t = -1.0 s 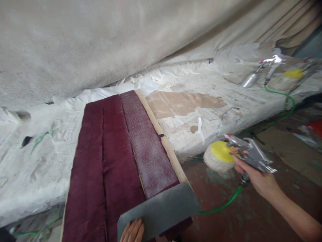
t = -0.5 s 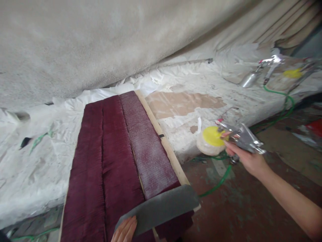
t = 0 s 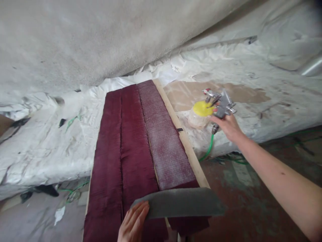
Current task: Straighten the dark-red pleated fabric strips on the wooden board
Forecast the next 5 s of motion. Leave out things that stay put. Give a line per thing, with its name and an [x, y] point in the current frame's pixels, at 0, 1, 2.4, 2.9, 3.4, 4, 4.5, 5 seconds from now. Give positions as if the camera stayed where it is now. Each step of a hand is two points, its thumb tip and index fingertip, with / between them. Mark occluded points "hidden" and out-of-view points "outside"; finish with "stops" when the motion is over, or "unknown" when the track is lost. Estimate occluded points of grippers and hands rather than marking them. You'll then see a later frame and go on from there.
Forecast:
gray collar-shaped template: [177, 203] [154, 199] [161, 146] [108, 220] outside outside hidden hidden
left hand: [143, 225]/[149, 209] outside/[143, 232] [142, 224]/[145, 206] [101, 239]/[116, 227] unknown
right hand: [209, 116]/[212, 111] [175, 192]/[164, 188] [171, 169]/[170, 155] outside/[126, 218] unknown

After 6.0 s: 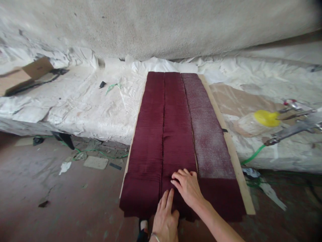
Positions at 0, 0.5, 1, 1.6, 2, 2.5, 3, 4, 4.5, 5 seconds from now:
left hand: [177, 228]/[177, 219] [169, 223]/[174, 220] [169, 222]/[174, 221] [168, 221]/[174, 221] [168, 220]/[174, 221] [173, 218]/[175, 222] [174, 217]/[175, 221] [178, 220]/[175, 222] [178, 220]/[175, 223] [175, 220]/[177, 220]
right hand: [173, 180]/[173, 181] [175, 182]/[178, 180] [192, 185]/[193, 185] [195, 185]/[192, 178] [192, 185]/[189, 177] [190, 185]/[191, 181] [189, 182]/[190, 182] [193, 179]/[192, 182] [193, 180]/[191, 178] [187, 180]/[186, 177]

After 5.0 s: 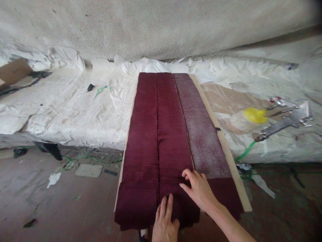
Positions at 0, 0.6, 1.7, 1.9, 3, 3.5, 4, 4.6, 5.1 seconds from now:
left hand: [174, 227]/[176, 226] [174, 229]/[177, 227] [174, 225]/[177, 227] [175, 231]/[178, 229] [178, 233]/[179, 229] outside/[158, 235] outside outside outside
right hand: [184, 183]/[183, 180] [179, 182]/[179, 184] [185, 180]/[184, 176] [188, 201]/[186, 195] unknown

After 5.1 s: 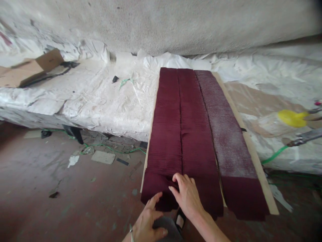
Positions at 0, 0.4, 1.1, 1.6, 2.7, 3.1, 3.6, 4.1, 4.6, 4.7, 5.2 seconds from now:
gray collar-shaped template: [167, 229] [161, 231] hidden hidden [195, 219] [200, 220] [202, 222] [206, 223] stops
dark-red fabric piece: [160, 190] [157, 190] [153, 230] [206, 206] [199, 195] [199, 193] [200, 193] [200, 195] [198, 193] stops
left hand: [164, 237]/[166, 228] [160, 241]/[164, 230] [142, 227]/[147, 214] unknown
right hand: [173, 186]/[173, 183] [162, 194]/[159, 195] [175, 241]/[170, 235] [226, 207]/[223, 198] [218, 194]/[218, 186] [218, 194]/[218, 185] [220, 196]/[222, 184] [218, 194]/[219, 185] [203, 188]/[199, 182] [197, 186]/[195, 181] [192, 180]/[194, 183]

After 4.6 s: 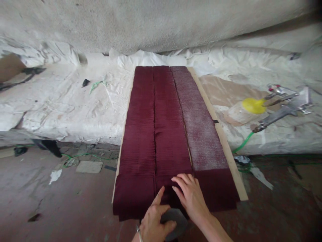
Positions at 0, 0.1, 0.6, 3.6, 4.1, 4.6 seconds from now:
gray collar-shaped template: [175, 222] [175, 222] [178, 221] [158, 196] [154, 197] [152, 195]
dark-red fabric piece: [172, 192] [172, 192] [172, 192] [174, 216] stops
left hand: [171, 228]/[173, 225] [171, 230]/[174, 226] [173, 230]/[176, 224] [122, 191]/[118, 196] [121, 191]/[117, 194] [131, 197]/[135, 186]
right hand: [176, 186]/[173, 180] [170, 185]/[168, 181] [165, 180]/[167, 182] [190, 189]/[193, 186] [188, 187]/[191, 192] [189, 187]/[192, 193]

